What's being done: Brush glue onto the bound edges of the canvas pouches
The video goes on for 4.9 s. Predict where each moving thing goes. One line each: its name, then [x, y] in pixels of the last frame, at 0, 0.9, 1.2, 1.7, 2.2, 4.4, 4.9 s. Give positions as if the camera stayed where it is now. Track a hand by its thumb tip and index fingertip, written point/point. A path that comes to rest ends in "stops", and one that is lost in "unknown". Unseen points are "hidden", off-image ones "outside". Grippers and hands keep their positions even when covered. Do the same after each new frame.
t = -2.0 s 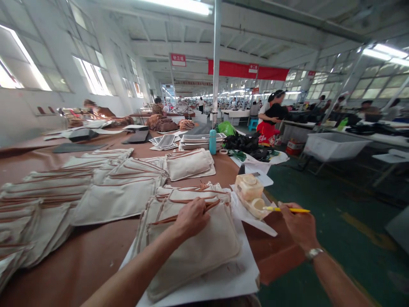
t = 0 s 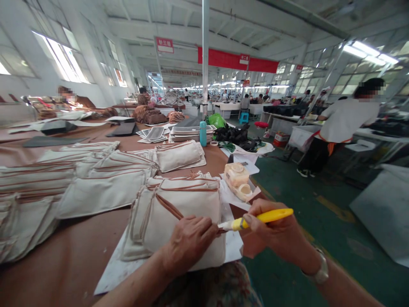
yellow-handled glue brush: [256, 220] [315, 215] [341, 213] [269, 230] [242, 231] hidden hidden
canvas pouch with brown trim: [189, 235] [225, 245] [169, 238] [171, 262] [175, 270] [178, 279] [92, 198]
left hand: [218, 233]/[215, 235] [238, 227]/[226, 219] [180, 154]/[187, 196] [205, 235]/[204, 230] [209, 242]/[213, 240] [178, 253]/[169, 257] [111, 160]/[110, 161]

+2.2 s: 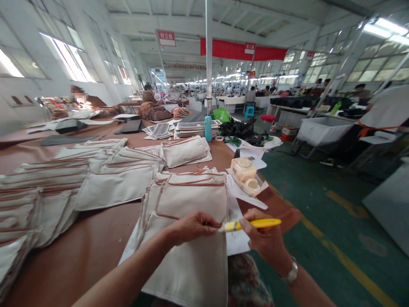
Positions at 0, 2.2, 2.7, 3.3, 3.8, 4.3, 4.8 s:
yellow-handled glue brush: [252, 224] hidden hidden [290, 202] [262, 179] [271, 183] [279, 198]
canvas pouch with brown trim: [185, 260] [188, 268] [105, 192] [106, 196] stops
canvas pouch with brown trim: [193, 200] [193, 200] [193, 200] [193, 202] [195, 203] [195, 204] [201, 220]
left hand: [219, 234]/[222, 233] [189, 244]/[180, 247] [121, 156]/[120, 157] [212, 187]/[211, 184] [216, 186]/[215, 186] [215, 190]/[216, 193] [216, 201]/[220, 202]

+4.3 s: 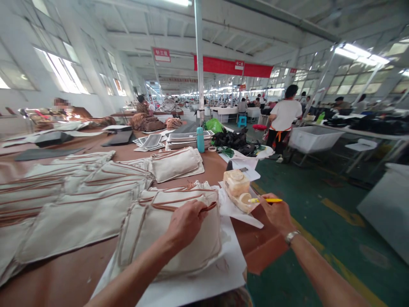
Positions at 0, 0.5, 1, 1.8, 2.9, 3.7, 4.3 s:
yellow-handled glue brush: [265, 200] [273, 228] [258, 237] [280, 279] [313, 252] [240, 231] [248, 238]
canvas pouch with brown trim: [179, 235] [184, 258] [181, 286] [166, 252] [154, 270] [168, 289] [169, 294]
left hand: [204, 213]/[205, 216] [203, 230]/[209, 229] [205, 246]/[211, 244] [204, 278]/[202, 280] [163, 220]/[158, 221] [197, 249]/[204, 246] [198, 262]/[202, 256]
right hand: [260, 197]/[261, 202] [262, 220]/[262, 226] [248, 229]/[250, 239] [255, 272]/[260, 288] [300, 241]/[304, 252] [232, 224]/[234, 233] [233, 230]/[236, 242]

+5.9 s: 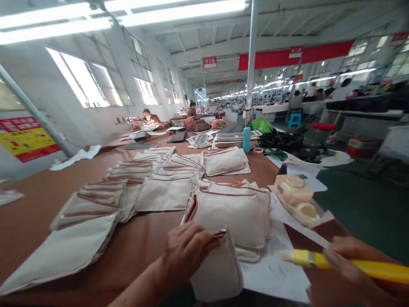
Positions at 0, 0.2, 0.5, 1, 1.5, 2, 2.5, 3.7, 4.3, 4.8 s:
yellow-handled glue brush: hidden hidden hidden hidden [318, 206] [342, 211] [352, 224] [356, 253] [338, 256] outside
canvas pouch with brown trim: [213, 256] [163, 240] [149, 190] [160, 196] stops
canvas pouch with brown trim: [229, 216] [229, 216] [229, 216] [226, 211] [228, 212] [227, 215] [230, 221] [229, 238] [230, 241] [268, 228]
left hand: [214, 242]/[211, 241] [163, 194]/[161, 195] [178, 165]/[175, 170] [246, 195]/[245, 196] [249, 199]/[248, 204] [249, 199]/[249, 201] [251, 209]/[255, 212] [267, 251]/[264, 253] [266, 256]/[260, 258] [281, 199]/[271, 195]

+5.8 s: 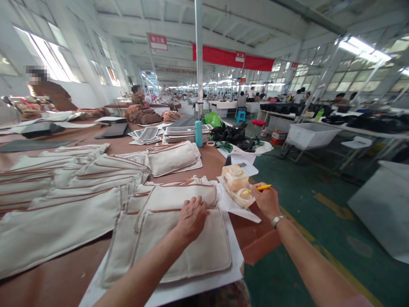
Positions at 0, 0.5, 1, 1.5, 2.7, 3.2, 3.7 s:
yellow-handled glue brush: [258, 189] [277, 202] [270, 233] [309, 249] hidden hidden [298, 246]
canvas pouch with brown trim: [182, 243] [185, 247] [187, 265] [188, 268] outside [52, 241] [52, 241]
canvas pouch with brown trim: [180, 198] [180, 198] [180, 198] [180, 198] [180, 198] [161, 211] [182, 209]
left hand: [208, 213]/[207, 211] [211, 217]/[212, 221] [213, 237]/[219, 238] [208, 255]/[209, 257] [69, 227]/[58, 228] [180, 190]/[181, 187] [205, 189]/[203, 193]
right hand: [249, 186]/[252, 190] [269, 196]/[269, 202] [256, 227]/[256, 234] [286, 234]/[285, 240] unknown

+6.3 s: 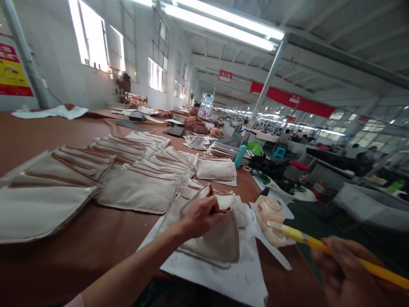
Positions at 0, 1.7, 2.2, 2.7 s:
yellow-handled glue brush: [332, 251] [295, 256] [296, 263] outside
canvas pouch with brown trim: [210, 230] [210, 226] [222, 226] [236, 226]
left hand: [219, 215]/[215, 214] [238, 251]/[233, 251] unknown
right hand: [328, 242]/[328, 244] [289, 249]/[288, 261] [302, 250]/[299, 261] outside

